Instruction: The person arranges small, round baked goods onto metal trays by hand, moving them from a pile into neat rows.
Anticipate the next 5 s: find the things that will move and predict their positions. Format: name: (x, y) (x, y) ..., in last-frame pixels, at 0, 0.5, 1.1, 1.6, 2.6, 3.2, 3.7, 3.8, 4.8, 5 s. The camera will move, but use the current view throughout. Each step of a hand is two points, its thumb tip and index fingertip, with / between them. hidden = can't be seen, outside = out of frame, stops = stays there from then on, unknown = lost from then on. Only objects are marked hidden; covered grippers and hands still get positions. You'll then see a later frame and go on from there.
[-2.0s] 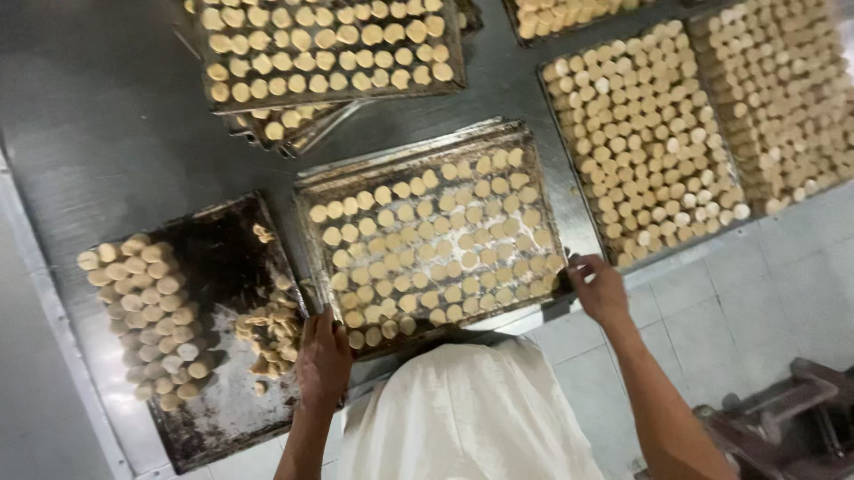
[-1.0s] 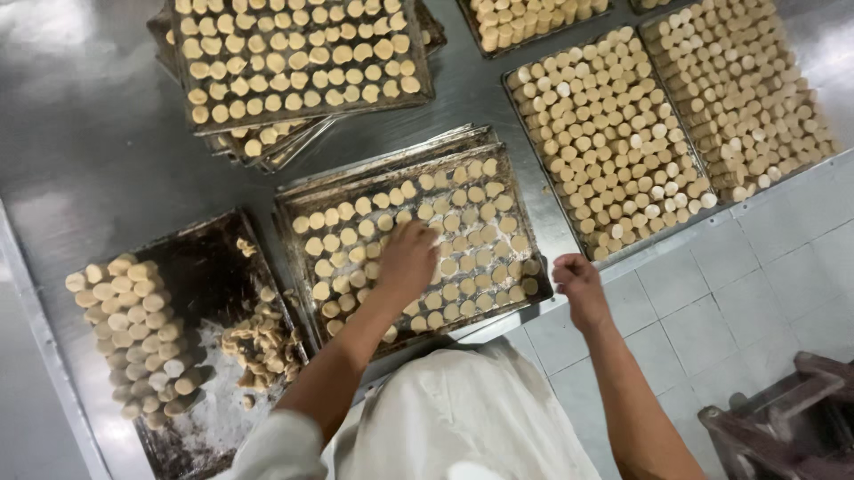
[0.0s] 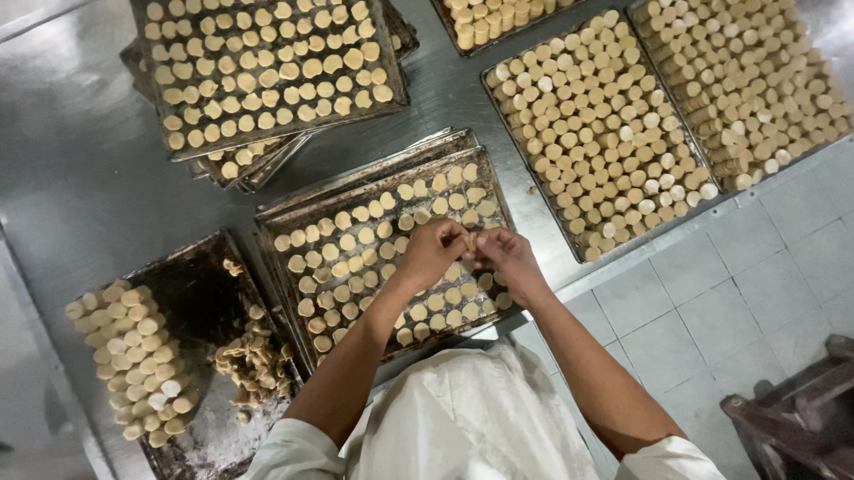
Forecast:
baking tray filled with rows of dough rounds: (398, 259) (398, 259) (398, 259) (404, 272) (298, 147) (286, 71) stops
small handful of dough rounds: (472, 244) (469, 237) (507, 249) (542, 284) (451, 133) (410, 55) (504, 266) (508, 276) (494, 276) (469, 300)
left hand: (465, 241)/(463, 243) (457, 231)/(458, 235) (426, 231)/(425, 233) (298, 352)/(295, 349) (183, 255)/(213, 247) (177, 199)/(175, 205) (258, 284)/(257, 274) (272, 292)/(271, 282) (268, 368)/(267, 366) (243, 390)/(237, 385)
right hand: (480, 241)/(478, 246) (480, 236)/(475, 241) (510, 248)/(510, 254) (547, 284)/(544, 286) (458, 127)/(462, 138) (415, 54)/(418, 61) (507, 261)/(511, 260) (512, 273)/(515, 268) (502, 280)/(499, 271) (469, 303)/(466, 294)

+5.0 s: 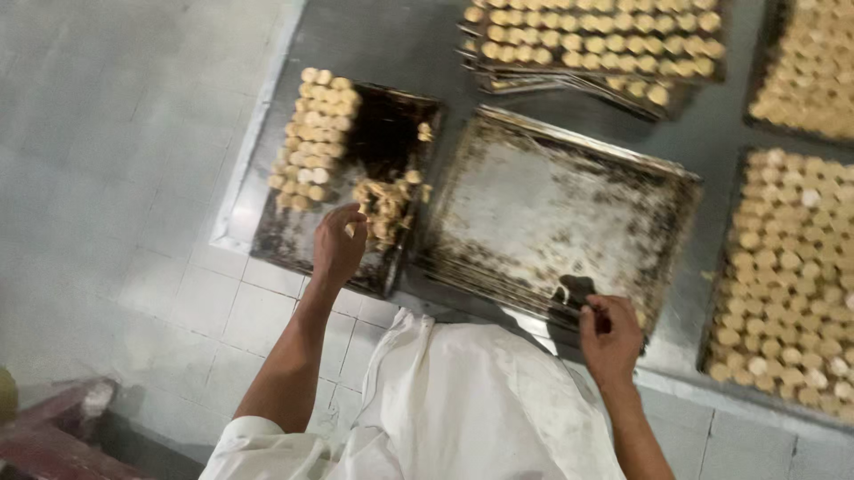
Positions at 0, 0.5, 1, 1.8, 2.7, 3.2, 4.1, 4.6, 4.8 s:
stack of dough rounds: (283, 200) (267, 186) (266, 190) (465, 244) (636, 306) (637, 304) (642, 309) (649, 326) (651, 324)
left hand: (362, 224)/(360, 218) (295, 198)/(273, 177) (288, 198)/(277, 183) (451, 254)/(464, 225) (580, 269)/(580, 270) (611, 290)/(607, 285) (566, 270)/(562, 268) (596, 283)/(601, 275) (600, 283)/(601, 280)
right hand: (587, 308)/(591, 300) (432, 249)/(433, 239) (431, 261)/(432, 253) (461, 247)/(462, 236) (624, 307)/(632, 293) (623, 304)/(628, 290) (628, 302)/(632, 290) (641, 319)/(645, 312) (633, 320)/(642, 308)

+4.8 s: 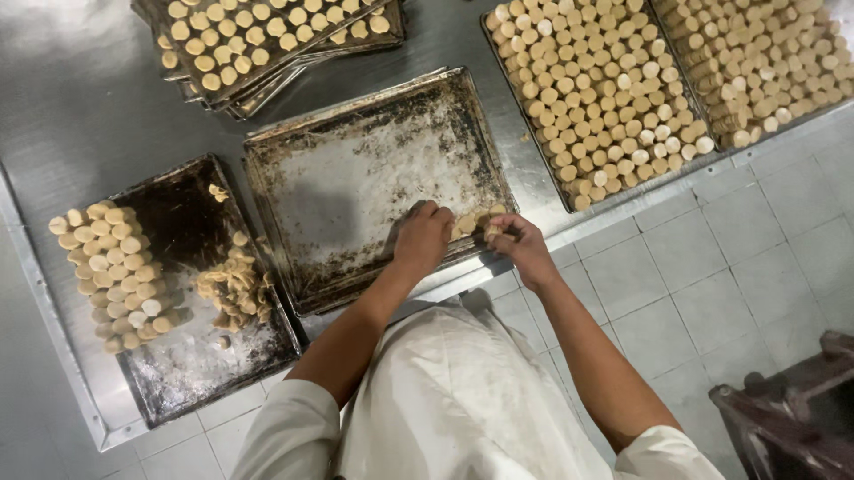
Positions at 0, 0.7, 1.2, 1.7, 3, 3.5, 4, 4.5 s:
stack of dough rounds: (495, 233) (474, 229) (491, 238) (490, 237) (444, 244) (433, 246) (411, 253) (386, 258)
left hand: (449, 228)/(449, 225) (464, 219)/(464, 220) (453, 225)/(450, 224) (470, 228)/(471, 228) (435, 240)/(433, 241) (425, 246)/(426, 248) (395, 252)/(396, 250) (365, 259)/(359, 260)
right hand: (492, 238)/(492, 224) (472, 224)/(468, 230) (490, 231)/(486, 234) (489, 233)/(484, 235) (452, 239)/(447, 243) (438, 249)/(434, 237) (412, 255)/(408, 245) (391, 262)/(385, 252)

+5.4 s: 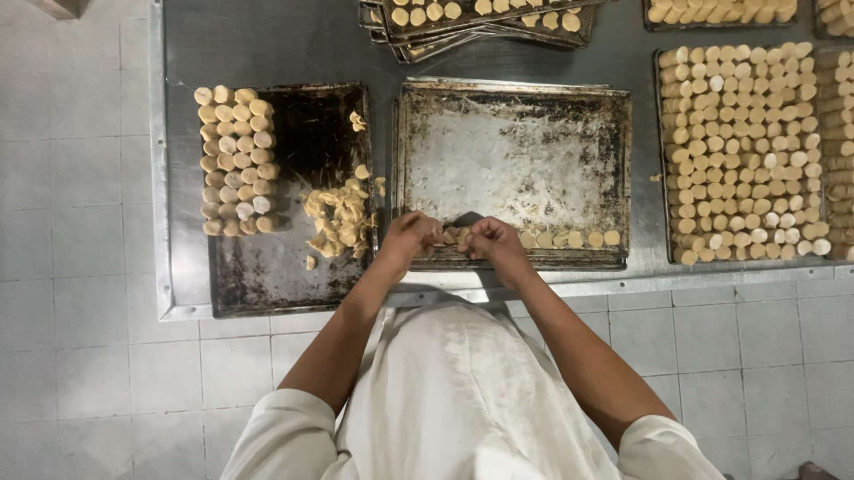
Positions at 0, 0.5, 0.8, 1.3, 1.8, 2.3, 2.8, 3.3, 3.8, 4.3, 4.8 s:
stack of dough rounds: (466, 240) (459, 239) (465, 240) (462, 238) (452, 236) (451, 234) (456, 216) (464, 214) (466, 215) (479, 214) (481, 215)
left hand: (435, 222)/(437, 229) (444, 237)/(441, 237) (436, 231)/(434, 235) (443, 238)/(436, 240) (426, 234)/(419, 241) (413, 225)/(415, 226) (444, 220)/(442, 220) (442, 210)/(442, 213) (445, 214)/(434, 215) (435, 211)/(433, 212) (467, 212)/(462, 214)
right hand: (470, 237)/(472, 235) (469, 240)/(472, 240) (474, 238)/(473, 240) (466, 240)/(464, 243) (451, 244)/(447, 229) (453, 233)/(446, 221) (457, 219)/(454, 207) (462, 215)/(461, 204) (465, 213)/(462, 204) (473, 212)/(471, 206) (477, 215)/(476, 203)

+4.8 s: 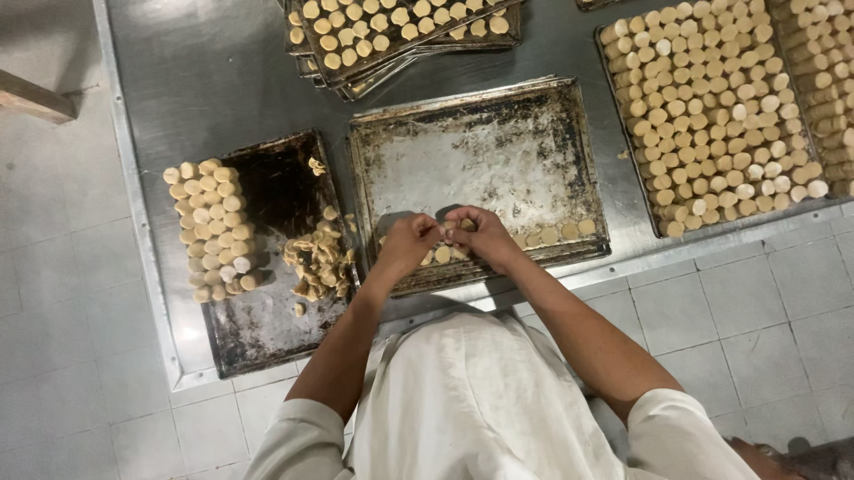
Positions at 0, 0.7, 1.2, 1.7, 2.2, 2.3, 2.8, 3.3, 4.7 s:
stack of dough rounds: (454, 231) (465, 226) (471, 217) (489, 220) (512, 220) (519, 220) (522, 214) (527, 213) hidden
left hand: (439, 231)/(436, 234) (451, 225)/(449, 228) (455, 219)/(447, 224) (485, 217)/(482, 218) (502, 219)/(499, 221) (498, 217)/(492, 219) (508, 214)/(505, 218) (524, 211)/(519, 213) (448, 238)/(443, 240)
right hand: (449, 232)/(447, 220) (472, 220)/(465, 214) (470, 218)/(471, 208) (494, 221)/(497, 218) (514, 219)/(516, 221) (519, 215)/(520, 219) (529, 211)/(527, 217) (535, 211)/(531, 217) (551, 208)/(555, 203)

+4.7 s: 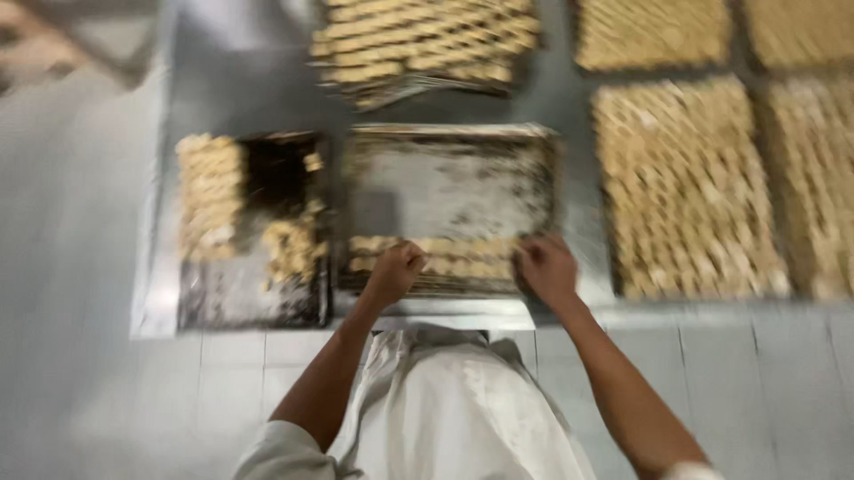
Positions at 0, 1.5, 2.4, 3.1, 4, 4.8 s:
stack of dough rounds: hidden (193, 254) (198, 256) (350, 227) (575, 230) (557, 240)
left hand: (421, 256)/(417, 257) (212, 264)/(199, 259) (213, 261)/(205, 245) (319, 223)/(320, 223) (536, 244)/(534, 245) (542, 232)/(534, 233)
right hand: (520, 250)/(525, 247) (321, 259)/(323, 256) (298, 263)/(299, 262) (351, 229)/(351, 213) (579, 232)/(581, 223) (561, 247)/(562, 234)

